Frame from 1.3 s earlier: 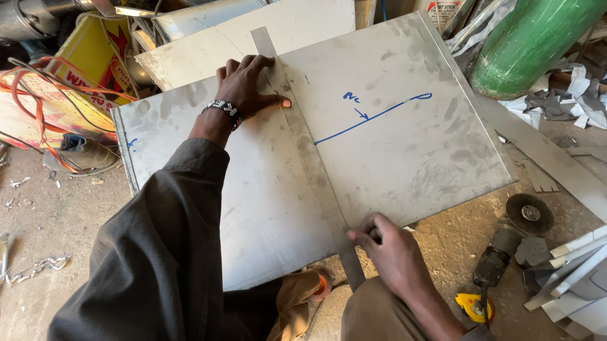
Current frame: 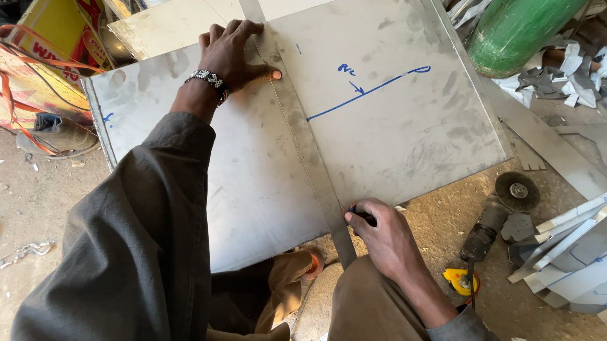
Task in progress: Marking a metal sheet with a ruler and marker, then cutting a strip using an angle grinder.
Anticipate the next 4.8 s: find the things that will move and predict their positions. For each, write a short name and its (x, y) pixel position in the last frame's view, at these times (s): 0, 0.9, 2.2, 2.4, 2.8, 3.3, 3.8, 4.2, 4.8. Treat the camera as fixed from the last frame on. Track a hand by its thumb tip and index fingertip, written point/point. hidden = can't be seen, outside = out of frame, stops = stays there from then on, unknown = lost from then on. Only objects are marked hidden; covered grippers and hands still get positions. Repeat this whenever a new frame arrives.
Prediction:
small dark marker: (363, 216) (364, 217) (359, 230) (360, 207) (332, 157) (347, 158) (291, 46) (305, 83) (327, 141)
right hand: (344, 213)/(348, 216) (346, 214)/(347, 217) (354, 233)/(365, 235) (348, 211)/(353, 211) (325, 161)/(333, 163) (337, 161)/(341, 160) (285, 45)/(289, 48) (283, 31)/(284, 35) (320, 104)/(316, 117)

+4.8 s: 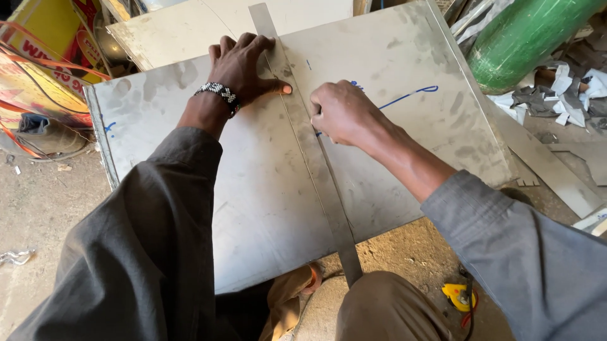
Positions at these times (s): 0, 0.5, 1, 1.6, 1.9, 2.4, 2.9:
long steel ruler: (309, 144) (310, 142) (307, 146) (335, 147) (432, 117) (506, 76) (491, 88)
small dark marker: (334, 154) (352, 205) (366, 245) (385, 212) hidden hidden hidden
left hand: (292, 93)/(272, 48) (290, 91)/(272, 46) (280, 85)/(262, 34) (282, 57)/(257, 31) (284, 78)/(261, 49) (161, 137)/(125, 136) (143, 196)/(125, 223)
right hand: (328, 116)/(324, 129) (355, 211)/(360, 224) (355, 249)/(364, 259) (379, 215)/(373, 220) (460, 156)/(444, 176) (523, 87)/(503, 101) (487, 90)/(482, 104)

